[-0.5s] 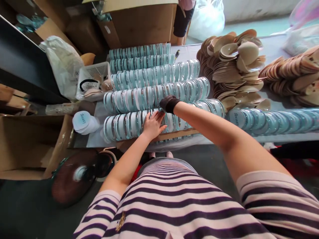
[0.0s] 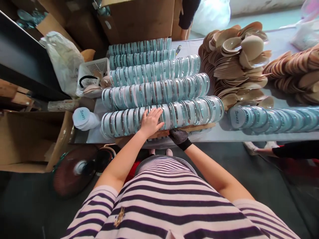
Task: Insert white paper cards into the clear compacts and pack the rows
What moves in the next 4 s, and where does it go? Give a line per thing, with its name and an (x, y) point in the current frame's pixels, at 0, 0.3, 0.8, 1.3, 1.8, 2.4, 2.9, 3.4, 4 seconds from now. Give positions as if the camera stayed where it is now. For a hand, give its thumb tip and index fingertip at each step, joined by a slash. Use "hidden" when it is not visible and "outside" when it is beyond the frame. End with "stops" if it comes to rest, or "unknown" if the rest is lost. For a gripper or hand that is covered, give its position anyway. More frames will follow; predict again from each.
left hand: (163, 122)/(162, 111) (174, 120)/(174, 108) (175, 121)/(175, 108) (176, 121)/(176, 109) (185, 120)/(184, 107) (186, 122)/(186, 108) (199, 120)/(200, 106) (198, 120)/(198, 107) (208, 117)/(207, 103)
right hand: (168, 134)/(168, 133) (180, 103)/(181, 103) (176, 108)/(177, 108) (181, 128)/(181, 125) (186, 104)/(184, 101) (188, 130)/(188, 130) (196, 101)/(195, 100) (203, 123)/(202, 124) (216, 100)/(214, 98)

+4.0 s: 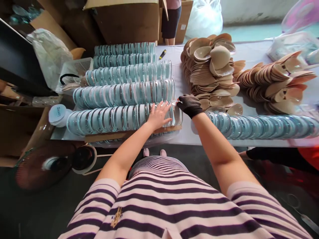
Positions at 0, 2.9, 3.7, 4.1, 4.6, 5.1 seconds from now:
bunch of white printed paper cards: (57, 114) (40, 104) (49, 114) (51, 111) (25, 106) (56, 111)
left hand: (170, 119)/(170, 106) (47, 103)/(39, 105) (30, 119)/(39, 116) (39, 114)/(48, 112) (22, 110)/(33, 106) (70, 111)/(77, 109)
right hand: (177, 103)/(178, 102) (101, 106)/(98, 103) (59, 112)/(59, 111) (59, 112)/(60, 109) (28, 107)/(41, 106) (44, 101)/(54, 95)

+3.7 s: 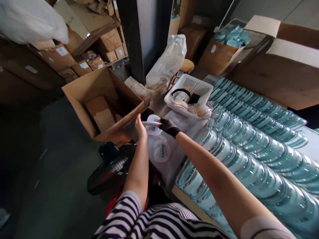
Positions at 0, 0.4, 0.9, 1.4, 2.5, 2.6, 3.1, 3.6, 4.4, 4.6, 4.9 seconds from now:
bunch of white printed paper cards: (151, 123) (154, 121) (163, 126) outside outside outside outside outside outside outside outside
left hand: (136, 117)/(138, 114) (143, 117)/(148, 117) (154, 124)/(156, 119) (232, 203)/(229, 192) outside outside outside outside outside outside outside
right hand: (158, 127)/(157, 123) (158, 126)/(158, 120) (166, 131)/(164, 126) outside/(260, 195) outside outside outside outside outside outside outside

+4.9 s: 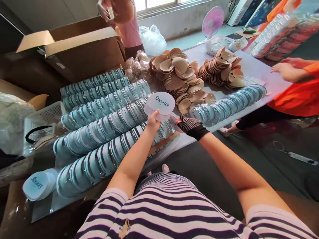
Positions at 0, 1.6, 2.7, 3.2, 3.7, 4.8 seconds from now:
bunch of white printed paper cards: (160, 106) (160, 107) (150, 112) (150, 110) (152, 111) (139, 115)
left hand: (158, 109)/(155, 104) (160, 113)/(156, 107) (150, 115)/(147, 111) (150, 115)/(148, 111) (153, 117)/(149, 111) (139, 120)/(136, 116)

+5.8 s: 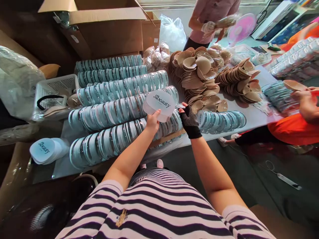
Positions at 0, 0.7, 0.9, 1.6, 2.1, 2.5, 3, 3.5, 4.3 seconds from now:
bunch of white printed paper cards: (159, 105) (144, 107) (145, 107) (148, 109) (148, 108) (147, 108) (142, 116) (131, 111) (131, 110)
white printed paper card: (162, 102) (177, 132) (169, 142) hidden hidden hidden hidden hidden hidden
white printed paper card: hidden hidden hidden hidden hidden (149, 105) (151, 112) (159, 146) hidden
left hand: (161, 111)/(157, 105) (145, 111)/(142, 107) (145, 112)/(141, 107) (147, 112)/(145, 107) (148, 112)/(145, 108) (148, 113)/(144, 107) (147, 120)/(143, 116) (131, 115)/(127, 111) (132, 114)/(129, 110)

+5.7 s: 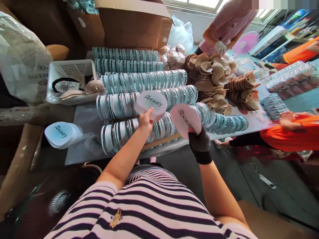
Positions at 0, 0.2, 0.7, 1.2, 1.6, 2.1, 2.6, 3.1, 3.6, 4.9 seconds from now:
bunch of white printed paper cards: (151, 104) (151, 105) (150, 105) (150, 105) (151, 108) (133, 106) (133, 107) (134, 106) (136, 108) (122, 108)
white printed paper card: (185, 120) (174, 141) (164, 130) hidden hidden hidden hidden hidden hidden hidden
white printed paper card: hidden hidden hidden (153, 103) (156, 107) (170, 132) (160, 144) (153, 131) hidden hidden
white printed paper card: hidden hidden hidden hidden hidden hidden hidden hidden (138, 106) (144, 135)
left hand: (153, 109)/(150, 104) (151, 109)/(147, 104) (151, 109)/(147, 104) (153, 109)/(147, 104) (155, 113)/(151, 108) (136, 111)/(131, 106) (133, 111)/(130, 106) (135, 111)/(131, 106) (138, 111)/(132, 106) (124, 111)/(119, 106)
right hand: (188, 128)/(189, 124) (180, 145)/(180, 142) (167, 133)/(167, 133) (160, 133)/(159, 135) (167, 111)/(169, 101) (175, 138)/(178, 135) (163, 146)/(165, 143) (156, 135)/(157, 135) (151, 137)/(149, 138) (145, 143)/(149, 139)

